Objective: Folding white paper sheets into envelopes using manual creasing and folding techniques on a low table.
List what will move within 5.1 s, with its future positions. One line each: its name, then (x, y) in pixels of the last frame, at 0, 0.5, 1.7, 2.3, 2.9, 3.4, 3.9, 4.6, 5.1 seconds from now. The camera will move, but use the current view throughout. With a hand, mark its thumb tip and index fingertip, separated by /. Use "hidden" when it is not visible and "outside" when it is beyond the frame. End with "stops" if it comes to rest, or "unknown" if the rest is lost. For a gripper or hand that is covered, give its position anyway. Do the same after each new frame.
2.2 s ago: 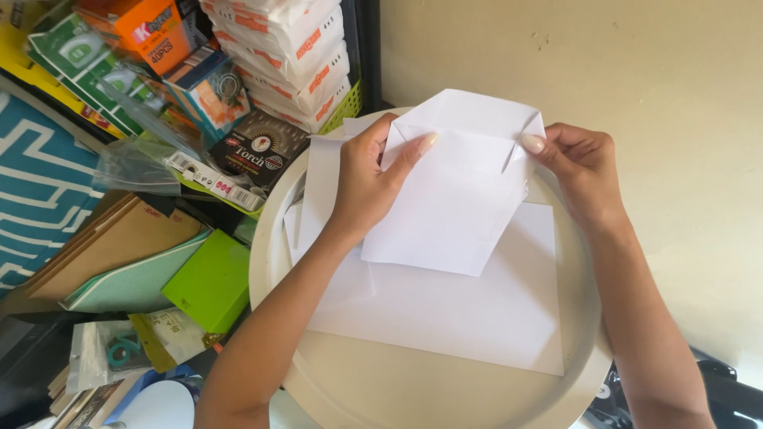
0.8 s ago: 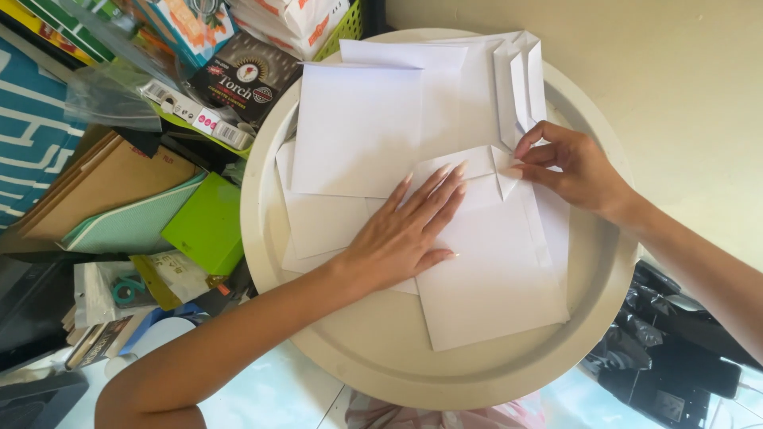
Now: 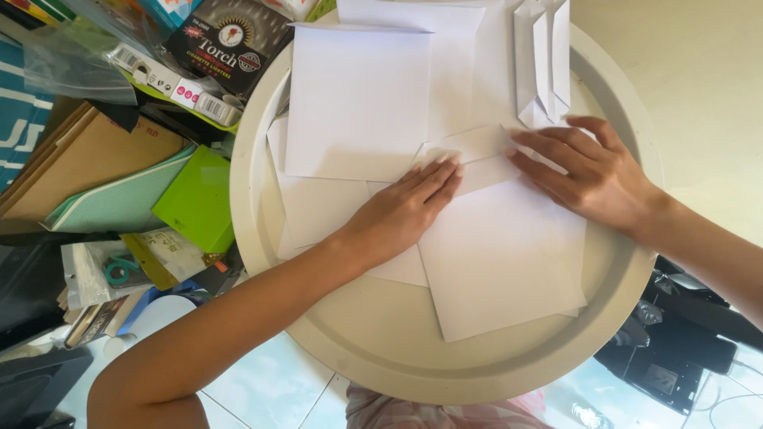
white paper envelope with folded flaps: (498, 232) (489, 234) (516, 256) (511, 250) (515, 247) (514, 241) (510, 240) (514, 248) (514, 250)
left hand: (428, 199)/(458, 174) (399, 188)/(423, 205) (454, 204)/(445, 204) (440, 246)/(441, 201) (452, 272)/(439, 198) (452, 274)/(439, 196) (448, 271)/(436, 196) (458, 278)/(441, 197) (461, 278)/(436, 202)
right hand: (521, 161)/(514, 154) (527, 180)/(520, 174) (511, 198)/(498, 183) (481, 193)/(476, 193) (481, 188)/(483, 189) (475, 196)/(475, 196) (471, 190)/(480, 192) (474, 192)/(481, 191) (469, 199)/(482, 200)

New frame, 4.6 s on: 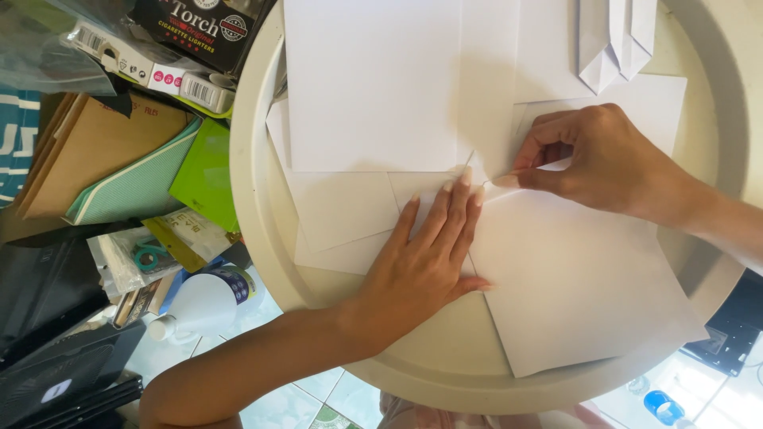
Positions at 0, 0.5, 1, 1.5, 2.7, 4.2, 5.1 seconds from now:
left hand: (496, 284)/(476, 194) (501, 286)/(470, 199) (496, 285)/(469, 196) (508, 299)/(491, 196) (522, 303)/(497, 197) (567, 276)/(518, 181) (552, 280)/(512, 188)
right hand: (516, 179)/(525, 177) (511, 190)/(526, 189) (515, 180)/(523, 184) (503, 182)/(523, 184) (584, 152)/(597, 157) (556, 258)/(567, 164) (603, 179)/(602, 155)

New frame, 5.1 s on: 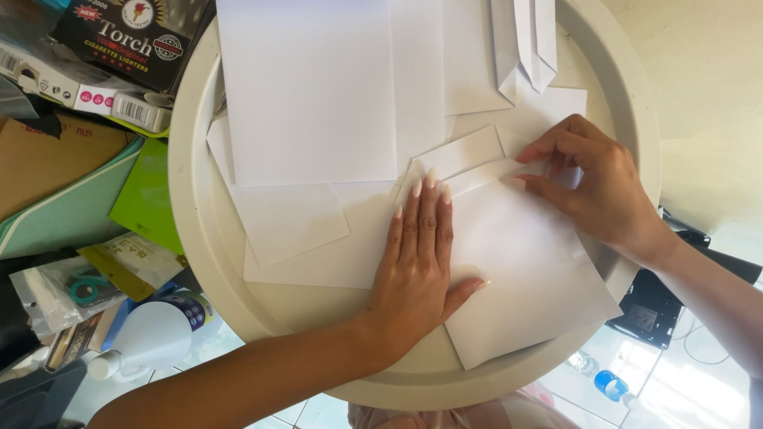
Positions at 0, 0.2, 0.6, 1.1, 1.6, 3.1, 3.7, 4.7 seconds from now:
white paper envelope with folded flaps: (507, 245) (504, 244) (500, 241) (502, 242) (494, 237) (474, 201) (483, 236) (454, 240)
left hand: (490, 276)/(447, 194) (489, 275)/(444, 194) (488, 275)/(439, 191) (483, 280)/(435, 204) (443, 221)/(381, 130) (388, 147)/(324, 208) (448, 253)/(410, 174) (458, 258)/(399, 186)
right hand: (526, 182)/(523, 161) (531, 175)/(525, 169) (517, 164)/(529, 167) (521, 164)/(535, 144) (540, 167)/(568, 132) (595, 131)/(609, 89) (503, 151)/(501, 147) (440, 174)/(463, 176)

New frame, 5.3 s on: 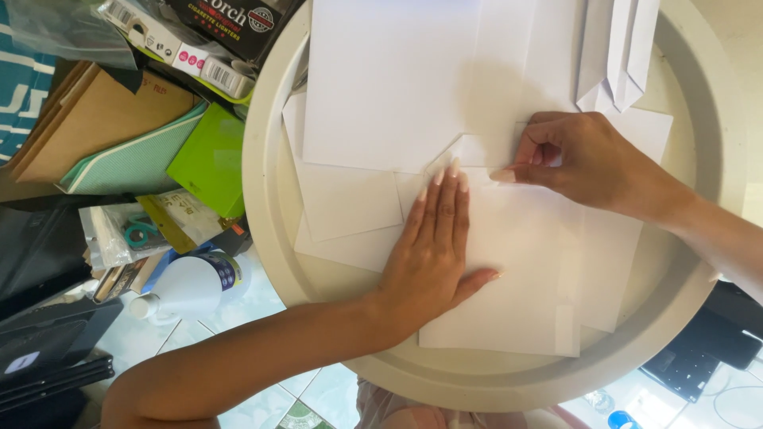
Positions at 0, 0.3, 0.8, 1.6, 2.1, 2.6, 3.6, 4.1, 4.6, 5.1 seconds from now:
white paper envelope with folded flaps: (502, 244) (501, 247) (504, 255) (507, 250) (505, 248) (507, 249) (506, 265) (532, 260) (636, 306) (747, 158)
left hand: (505, 267)/(465, 183) (513, 274)/(465, 184) (508, 268)/(470, 188) (515, 273)/(466, 185) (508, 270)/(463, 185) (516, 277)/(495, 194) (480, 198)/(396, 213) (476, 213)/(446, 234) (562, 310)/(482, 293) (557, 141)/(461, 209)
right hand: (500, 177)/(530, 184) (500, 179)/(529, 182) (474, 276)/(471, 186) (522, 265)/(528, 178) (551, 263)/(559, 183) (514, 267)/(517, 184) (576, 207)/(577, 181) (638, 174)/(632, 161) (643, 155)/(635, 200) (638, 338)/(621, 299)

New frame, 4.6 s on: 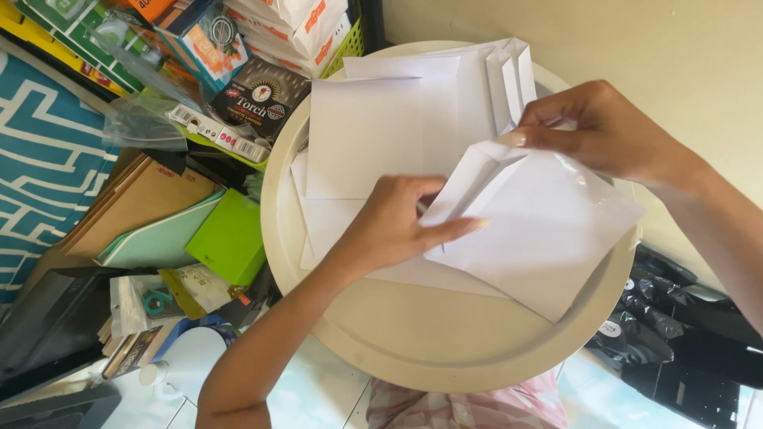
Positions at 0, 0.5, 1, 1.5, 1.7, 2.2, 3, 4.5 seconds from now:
white paper envelope with folded flaps: (531, 220) (495, 88) (467, 118) (457, 151) (456, 154) (471, 151) (470, 152) (458, 156)
left hand: (480, 224)/(431, 227) (422, 94)/(395, 146) (433, 195)/(410, 217) (462, 287)/(461, 222) (457, 287)/(461, 224) (447, 254)/(449, 207) (447, 250)/(450, 205) (438, 264)/(440, 220)
right hand: (510, 133)/(518, 163) (533, 236)/(527, 226) (527, 172)/(527, 162) (537, 188)/(538, 137) (548, 208)/(525, 193) (545, 226)/(523, 217) (519, 226)/(524, 201) (456, 216)/(456, 214)

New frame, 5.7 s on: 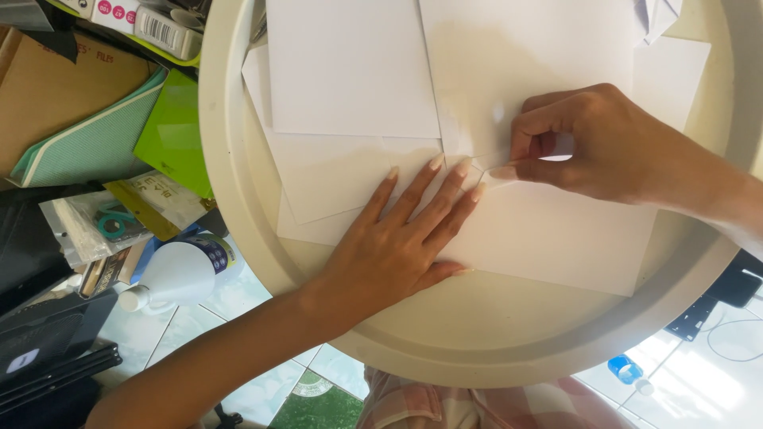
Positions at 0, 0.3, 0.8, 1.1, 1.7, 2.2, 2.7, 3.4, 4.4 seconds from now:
left hand: (471, 266)/(477, 192) (461, 242)/(452, 165) (468, 259)/(477, 184) (473, 264)/(478, 188) (450, 231)/(441, 152) (474, 275)/(478, 189) (463, 272)/(471, 193) (457, 265)/(471, 195) (519, 277)/(506, 178)
right hand: (507, 171)/(522, 178) (497, 174)/(528, 179) (505, 169)/(530, 177) (502, 168)/(538, 177) (502, 168)/(528, 175) (501, 170)/(526, 177) (561, 171)/(565, 171) (597, 155)/(597, 152) (595, 166)/(611, 172)

